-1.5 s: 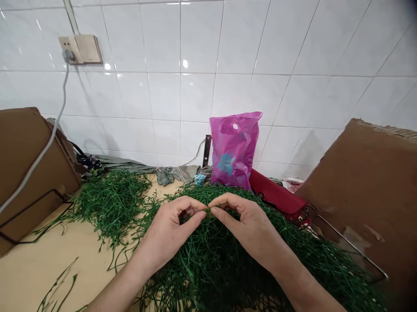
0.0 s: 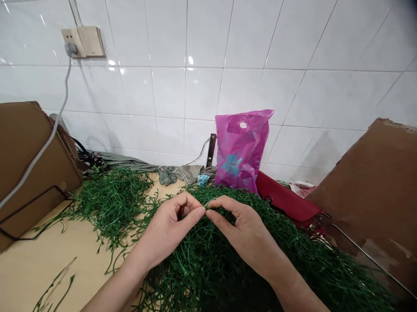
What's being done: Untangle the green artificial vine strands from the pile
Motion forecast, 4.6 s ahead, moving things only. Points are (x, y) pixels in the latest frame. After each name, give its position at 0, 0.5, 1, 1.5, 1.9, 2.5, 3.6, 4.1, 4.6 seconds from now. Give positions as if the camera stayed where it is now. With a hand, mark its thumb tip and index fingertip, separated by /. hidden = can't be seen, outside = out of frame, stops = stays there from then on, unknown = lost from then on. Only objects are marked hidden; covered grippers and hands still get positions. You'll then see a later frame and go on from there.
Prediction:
green artificial vine sprig: (205, 211) (190, 228) (206, 207) (210, 211) (194, 204) (207, 210) (207, 210) (213, 211) (213, 211)
left hand: (204, 206)/(198, 217) (206, 212)/(194, 226) (204, 206)/(203, 214) (207, 210)/(204, 219) (194, 195)/(191, 207) (206, 206)/(202, 218) (205, 210)/(200, 219) (208, 211)/(201, 223) (209, 211)/(203, 223)
right hand: (207, 210)/(204, 210) (235, 196)/(238, 205) (207, 210)/(202, 210) (222, 198)/(217, 201) (240, 193)/(233, 188) (233, 196)/(227, 201) (214, 212)/(209, 208) (222, 209)/(219, 215) (223, 210)/(219, 213)

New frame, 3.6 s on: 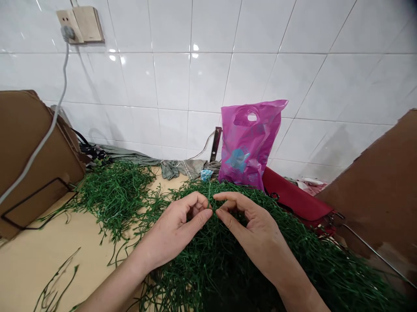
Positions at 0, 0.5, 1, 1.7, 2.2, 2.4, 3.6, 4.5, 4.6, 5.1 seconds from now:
green artificial vine sprig: (212, 208) (218, 210) (218, 209) (212, 201) (219, 209) (218, 212) (212, 208) (210, 212) (211, 213) (211, 217)
left hand: (210, 208)/(204, 217) (214, 209)/(205, 221) (214, 209)/(207, 221) (214, 204)/(209, 213) (220, 213)/(210, 222) (220, 215)/(206, 228) (212, 205)/(203, 210) (213, 215)/(205, 215) (215, 216)/(205, 217) (213, 223)/(206, 222)
right hand: (219, 210)/(214, 206) (228, 208)/(225, 214) (230, 208)/(225, 212) (245, 198)/(239, 187) (226, 215)/(220, 219) (227, 218)/(222, 226) (216, 213)/(212, 220) (223, 212)/(212, 213) (223, 213)/(212, 214) (222, 217)/(216, 227)

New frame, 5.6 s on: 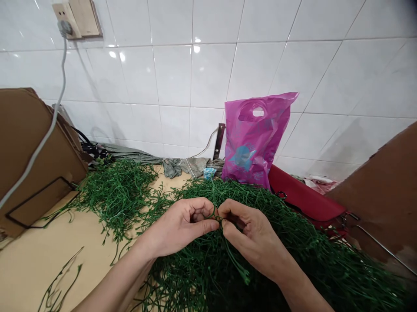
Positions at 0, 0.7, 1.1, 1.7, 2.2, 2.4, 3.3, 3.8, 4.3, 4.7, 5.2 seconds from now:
green artificial vine sprig: (220, 221) (213, 207) (219, 214) (217, 211) (209, 205) (213, 205) (211, 203) (214, 211) (198, 197) (194, 197) (190, 199)
left hand: (222, 223)/(210, 227) (218, 210)/(210, 212) (219, 216)/(209, 218) (218, 216)/(209, 219) (221, 211)/(207, 225) (219, 208)/(205, 228) (210, 197)/(205, 223) (209, 192)/(211, 221) (205, 188)/(207, 200) (214, 197)/(208, 203) (180, 173)/(203, 176)
right hand: (226, 222)/(226, 230) (251, 202)/(239, 192) (225, 216)/(221, 220) (228, 213)/(220, 222) (229, 217)/(211, 209) (229, 218)/(213, 214) (219, 216)/(212, 210) (231, 221)/(232, 235) (232, 202)/(229, 201) (243, 193)/(239, 199) (223, 213)/(219, 204)

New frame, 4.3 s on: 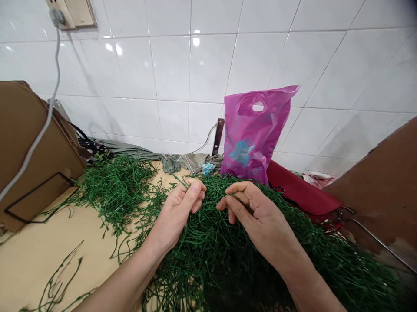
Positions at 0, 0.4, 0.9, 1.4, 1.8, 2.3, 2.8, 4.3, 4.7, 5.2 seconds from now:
green artificial vine sprig: (195, 191) (192, 191) (188, 193) (208, 204) (217, 200) (219, 199) (220, 204) (218, 203) (220, 200) (220, 219)
left hand: (202, 182)/(205, 194) (212, 191)/(206, 197) (178, 167)/(201, 170) (205, 185)/(206, 173) (210, 194)/(211, 205) (216, 203)/(215, 211) (218, 204)/(209, 217) (212, 197)/(210, 203) (214, 206)/(215, 208) (224, 213)/(208, 232)
right hand: (229, 196)/(227, 195) (240, 187)/(237, 192) (221, 207)/(216, 198) (210, 211)/(205, 216) (228, 199)/(220, 203) (224, 206)/(220, 204) (230, 201)/(228, 203) (248, 192)/(240, 184) (223, 207)/(220, 205) (227, 217)/(229, 223)

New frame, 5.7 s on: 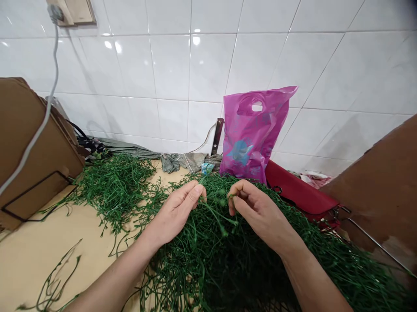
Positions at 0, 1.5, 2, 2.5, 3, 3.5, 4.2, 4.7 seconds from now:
green artificial vine sprig: (210, 208) (198, 193) (201, 177) (211, 192) (215, 190) (205, 191) (211, 195) (193, 200)
left hand: (203, 185)/(202, 204) (208, 200)/(210, 204) (200, 181)/(211, 177) (212, 192)/(220, 187) (214, 201)/(213, 197) (216, 196)/(218, 194) (215, 192)/(210, 198) (217, 198)/(218, 203)
right hand: (232, 199)/(232, 201) (239, 220)/(236, 231) (227, 201)/(219, 198) (215, 200)/(211, 199) (212, 204)/(210, 205) (221, 190)/(220, 196) (218, 196)/(216, 200) (244, 182)/(244, 186)

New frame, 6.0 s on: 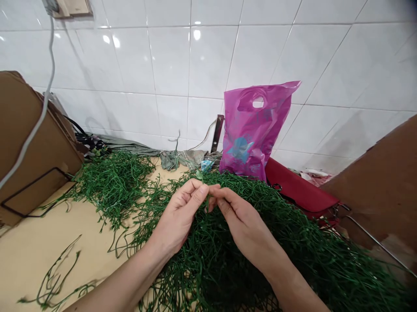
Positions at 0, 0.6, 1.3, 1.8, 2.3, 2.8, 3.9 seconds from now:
green artificial vine sprig: (201, 179) (213, 202) (192, 181) (198, 187) (197, 209) (191, 212) (197, 207)
left hand: (209, 186)/(209, 201) (215, 199)/(205, 217) (194, 175)/(198, 182) (204, 195)/(207, 200) (204, 229)/(202, 227) (198, 223)/(197, 232) (193, 220)/(193, 228)
right hand: (215, 197)/(209, 208) (212, 239)/(198, 247) (238, 202)/(230, 190) (203, 216)/(199, 221) (208, 227)/(205, 229) (203, 223)/(202, 229) (210, 221)/(204, 235)

